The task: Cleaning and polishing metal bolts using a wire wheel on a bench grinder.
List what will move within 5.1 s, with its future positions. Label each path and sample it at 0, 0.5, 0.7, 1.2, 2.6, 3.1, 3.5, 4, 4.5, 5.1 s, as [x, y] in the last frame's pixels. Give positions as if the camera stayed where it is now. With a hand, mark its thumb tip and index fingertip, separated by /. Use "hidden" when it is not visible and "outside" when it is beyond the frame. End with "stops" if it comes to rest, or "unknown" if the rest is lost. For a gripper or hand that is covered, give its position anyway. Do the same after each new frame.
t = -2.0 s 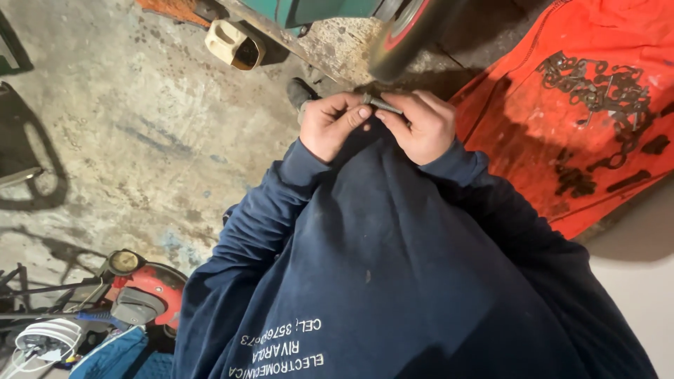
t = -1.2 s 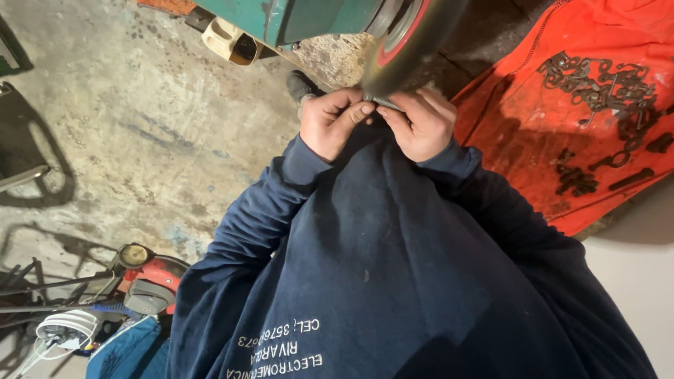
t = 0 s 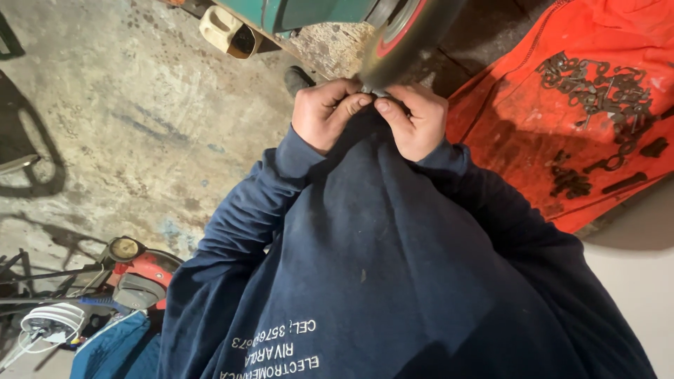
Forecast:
steel bolt: [379, 93] [378, 93] [378, 93] [377, 93] [379, 93] [379, 92] [380, 94] [372, 93] [372, 90] [366, 89]
right hand: [379, 100]/[382, 90] [379, 97]/[381, 93] [382, 97]/[384, 94] [383, 95]/[380, 94] [394, 86]/[383, 112] [391, 85]/[380, 112] [390, 84]/[393, 110] [376, 94]/[366, 111] [379, 94]/[366, 116] [376, 99]/[363, 121]

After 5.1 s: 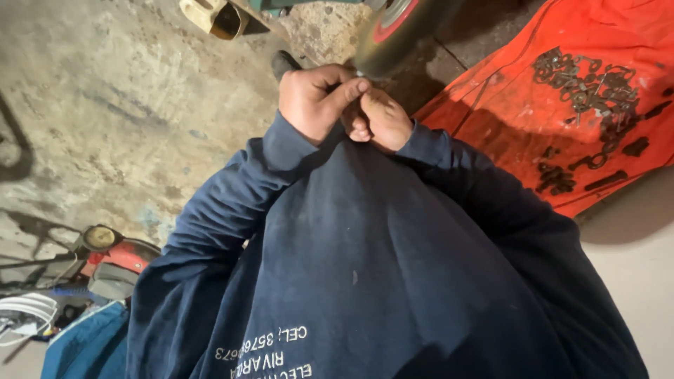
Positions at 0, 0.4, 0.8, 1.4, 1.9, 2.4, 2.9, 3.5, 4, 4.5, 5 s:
steel bolt: [360, 77] [354, 103] [361, 90] [365, 79] [367, 78] [388, 76] [378, 76] [357, 77] [356, 78] [375, 75] [391, 72]
left hand: [363, 82]/[357, 85] [350, 108]/[356, 90] [357, 103]/[353, 82] [347, 89]/[345, 88] [349, 86]/[349, 87] [367, 83]/[362, 92] [355, 84]/[354, 91] [336, 86]/[336, 87] [334, 84]/[331, 83] [354, 82]/[346, 82] [366, 78]/[358, 85]
right hand: [369, 87]/[355, 110] [360, 102]/[361, 90] [374, 95]/[372, 94] [383, 83]/[379, 86] [385, 79]/[382, 85] [404, 79]/[399, 85] [393, 80]/[389, 86] [373, 84]/[371, 87] [370, 81]/[377, 83] [385, 78]/[398, 74] [399, 76]/[411, 69]

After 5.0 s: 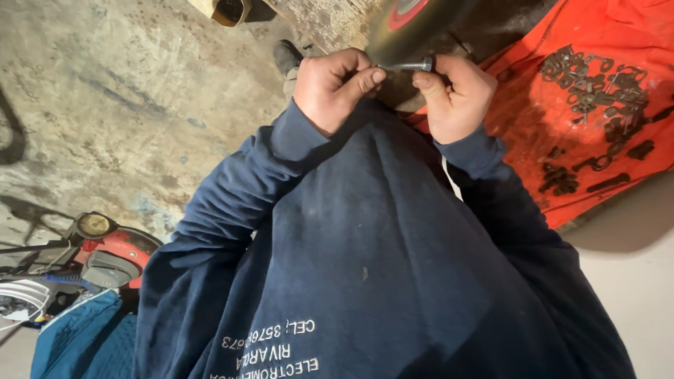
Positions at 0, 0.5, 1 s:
steel bolt: [405, 66] [375, 68] [375, 68]
left hand: [380, 72]/[371, 79] [355, 74]/[350, 75] [353, 76]/[346, 73]
right hand: [413, 71]/[426, 65] [388, 71]/[401, 65] [387, 71]/[401, 65]

